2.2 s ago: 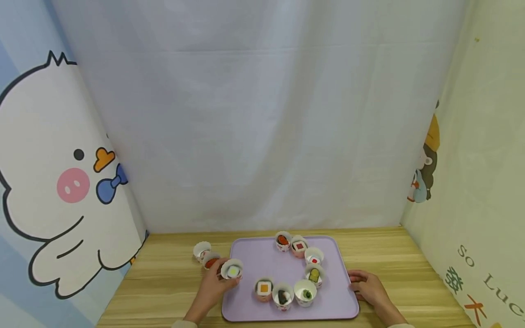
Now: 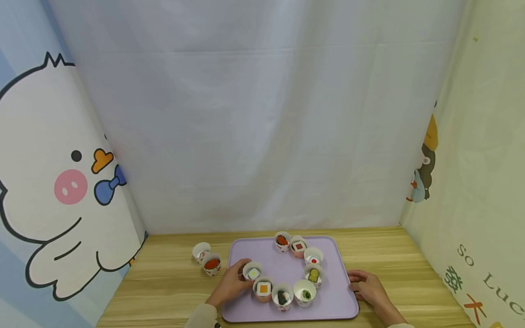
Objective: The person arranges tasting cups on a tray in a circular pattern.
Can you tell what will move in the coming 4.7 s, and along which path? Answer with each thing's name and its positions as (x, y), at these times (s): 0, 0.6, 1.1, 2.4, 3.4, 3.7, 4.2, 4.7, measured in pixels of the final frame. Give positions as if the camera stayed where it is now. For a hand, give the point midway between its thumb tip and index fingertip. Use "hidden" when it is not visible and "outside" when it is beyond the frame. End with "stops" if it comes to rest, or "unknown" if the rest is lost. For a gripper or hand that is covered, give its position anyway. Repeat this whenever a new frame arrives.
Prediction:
left hand: (251, 265) (248, 267) (243, 266) (206, 254) (212, 258) stops

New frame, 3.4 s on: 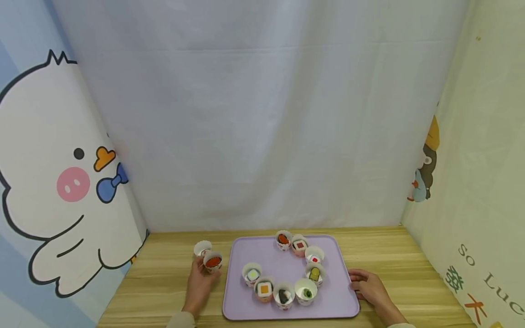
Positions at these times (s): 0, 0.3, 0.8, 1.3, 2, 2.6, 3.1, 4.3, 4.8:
paper cup with red roe sushi: (212, 262) (213, 262) (213, 263) (212, 264) (227, 252) (245, 247) (252, 248) (259, 258) (258, 258)
left hand: (213, 257) (214, 255) (215, 255) (214, 255) (229, 245) (244, 241) (251, 241) (257, 249) (255, 248)

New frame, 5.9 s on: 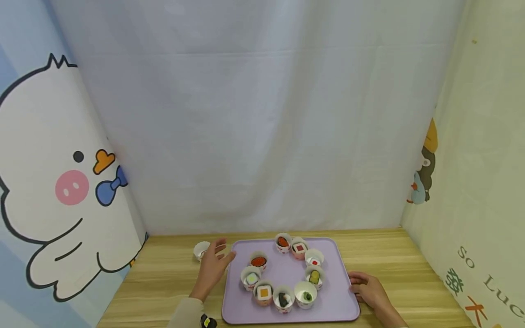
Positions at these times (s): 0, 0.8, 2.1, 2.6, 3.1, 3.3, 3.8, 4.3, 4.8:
white printed paper cup: (201, 251) (201, 251) (202, 250) (202, 249) (207, 249) (215, 246) (239, 239) (257, 237) (267, 239)
left hand: (230, 240) (204, 236) (203, 243) (203, 243) (209, 243) (217, 240) (239, 233) (257, 232) (265, 232)

